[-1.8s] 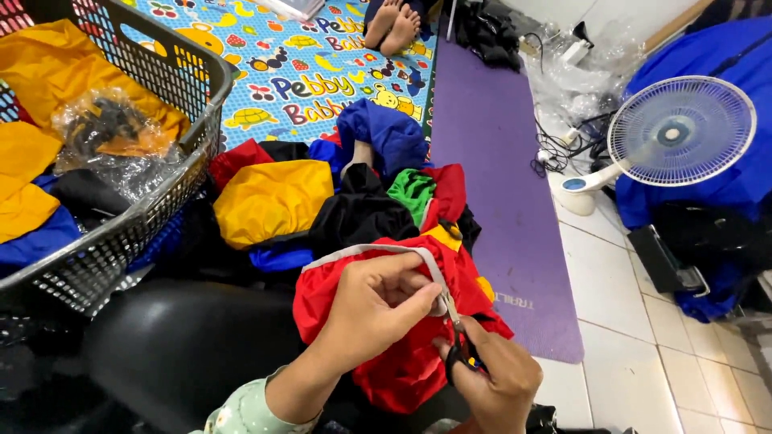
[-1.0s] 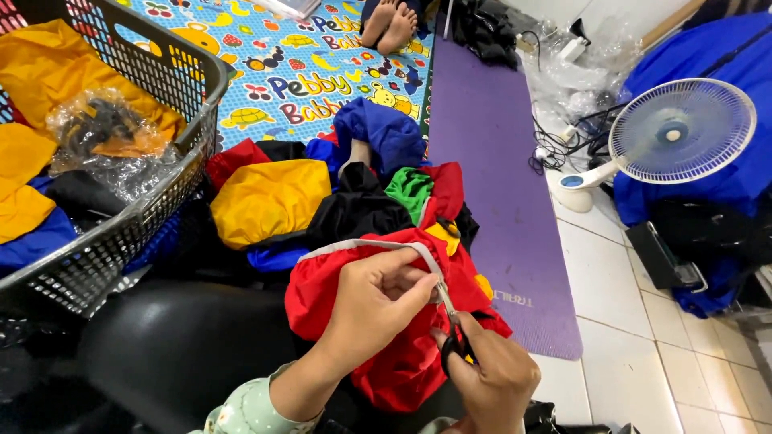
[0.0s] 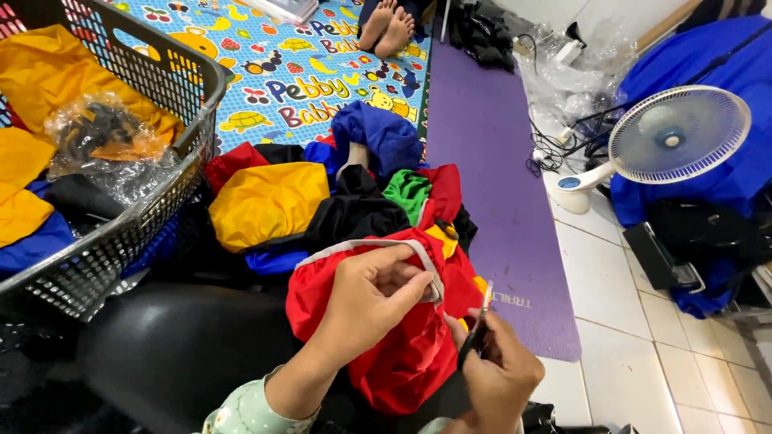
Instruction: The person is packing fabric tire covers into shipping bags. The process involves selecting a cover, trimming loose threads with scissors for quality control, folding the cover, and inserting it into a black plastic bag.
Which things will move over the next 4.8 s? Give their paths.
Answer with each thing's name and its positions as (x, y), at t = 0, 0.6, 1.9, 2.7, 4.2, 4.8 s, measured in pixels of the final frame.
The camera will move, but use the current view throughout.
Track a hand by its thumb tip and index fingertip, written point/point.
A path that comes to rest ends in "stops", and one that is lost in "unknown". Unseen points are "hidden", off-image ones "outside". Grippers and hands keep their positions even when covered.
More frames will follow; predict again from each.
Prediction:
red fabric cover with grey elastic trim: (386, 332) (390, 327) (448, 340) (388, 324) (401, 326) (371, 302)
black-handled scissors: (478, 325) (489, 323) (581, 360) (523, 307) (528, 335) (521, 362)
left hand: (430, 275)/(440, 272) (451, 296)/(456, 283) (433, 352)/(419, 323) (339, 227)/(352, 216) (370, 251)/(393, 260) (316, 262)/(346, 275)
right hand: (450, 321)/(473, 321) (447, 316)/(482, 292) (540, 324)/(570, 329) (486, 295)/(504, 283) (492, 301)/(522, 291) (487, 361)/(521, 389)

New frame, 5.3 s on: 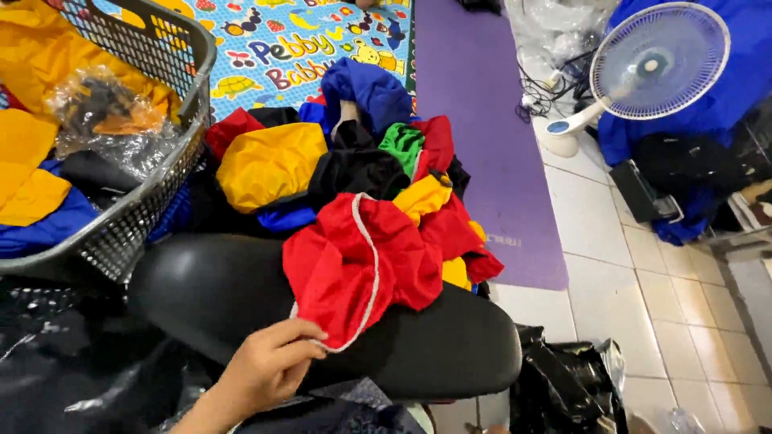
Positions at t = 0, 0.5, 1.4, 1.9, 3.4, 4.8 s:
red fabric cover with grey elastic trim: (359, 265) (359, 266) (336, 257) (352, 326) (354, 261) (356, 285)
small yellow sponge: hidden hidden (488, 315) (527, 382) (570, 391) (559, 423)
left hand: (310, 346)/(320, 356) (299, 376)/(297, 361) (118, 307)/(133, 279) (144, 347)/(164, 319) (152, 233)/(135, 212) (141, 283)/(151, 273)

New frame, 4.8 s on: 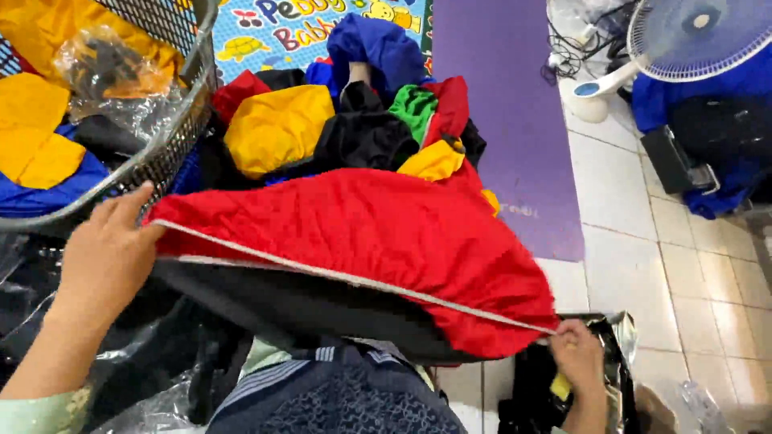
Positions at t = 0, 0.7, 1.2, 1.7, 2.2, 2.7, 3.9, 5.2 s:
red fabric cover with grey elastic trim: (356, 247) (356, 248) (323, 235) (312, 241) (359, 195) (330, 256) (310, 250) (319, 258)
small yellow sponge: (561, 386) hidden hidden hidden hidden (528, 358) (483, 313) (444, 323)
left hand: (144, 241)/(153, 231) (154, 239)/(153, 164) (101, 214)/(110, 126) (107, 172)/(105, 122) (121, 178)/(105, 123) (172, 299)/(154, 300) (433, 309)/(434, 306) (438, 350)/(434, 346)
right hand: (560, 342)/(558, 337) (571, 317)/(572, 319) (530, 332)/(534, 279) (562, 308)/(543, 308) (611, 306)/(615, 302) (517, 342)/(517, 327) (494, 315)/(503, 305) (492, 332)/(518, 312)

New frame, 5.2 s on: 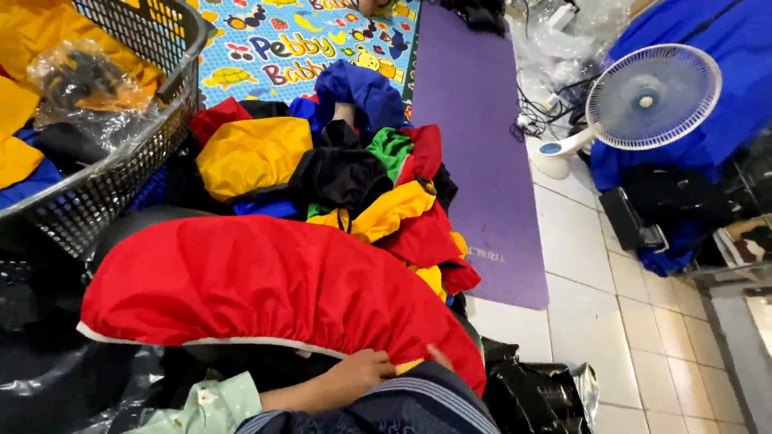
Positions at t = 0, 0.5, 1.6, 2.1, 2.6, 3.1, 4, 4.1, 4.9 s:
red fabric cover with grey elastic trim: (283, 287) (277, 287) (298, 290) (292, 285) (292, 279) (289, 285) (281, 289) (279, 290) (318, 299)
small yellow sponge: (409, 365) hidden (427, 353) (421, 324) (415, 298) (399, 281) (352, 267) (364, 257) (274, 286)
left hand: (398, 393)/(395, 388) (388, 383)/(386, 383) (374, 374)/(376, 373) (363, 358)/(362, 359) (357, 355)/(349, 354) (342, 358)/(336, 362) (314, 357)/(323, 350) (315, 361)/(323, 346) (281, 329)/(263, 297)
right hand: (457, 377)/(484, 357) (429, 344)/(445, 324) (421, 348)/(429, 327) unknown

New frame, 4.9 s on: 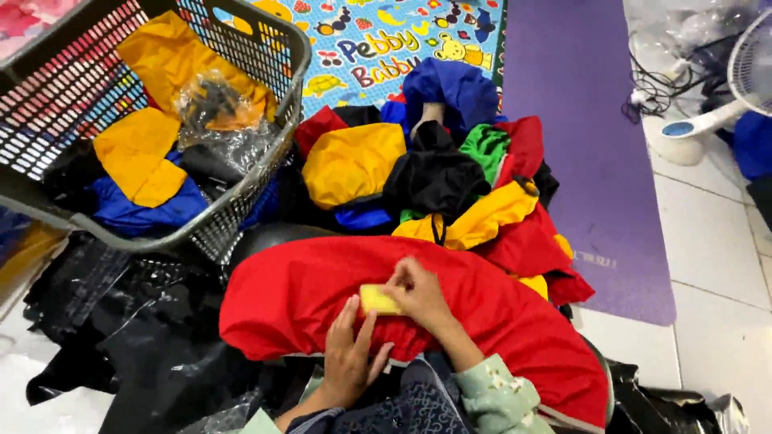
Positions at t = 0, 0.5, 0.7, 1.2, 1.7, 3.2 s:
small yellow sponge: (381, 299) (417, 338) (415, 347) (403, 318) (390, 297) (237, 306)
left hand: (389, 342)/(374, 312) (417, 348)/(433, 321) (420, 367)/(419, 322) (411, 333)/(401, 308) (401, 313)/(376, 292) (245, 311)/(221, 308)
right hand: (381, 288)/(397, 282) (430, 333)/(433, 316) (418, 362)/(430, 338) (386, 399)/(398, 355) stops

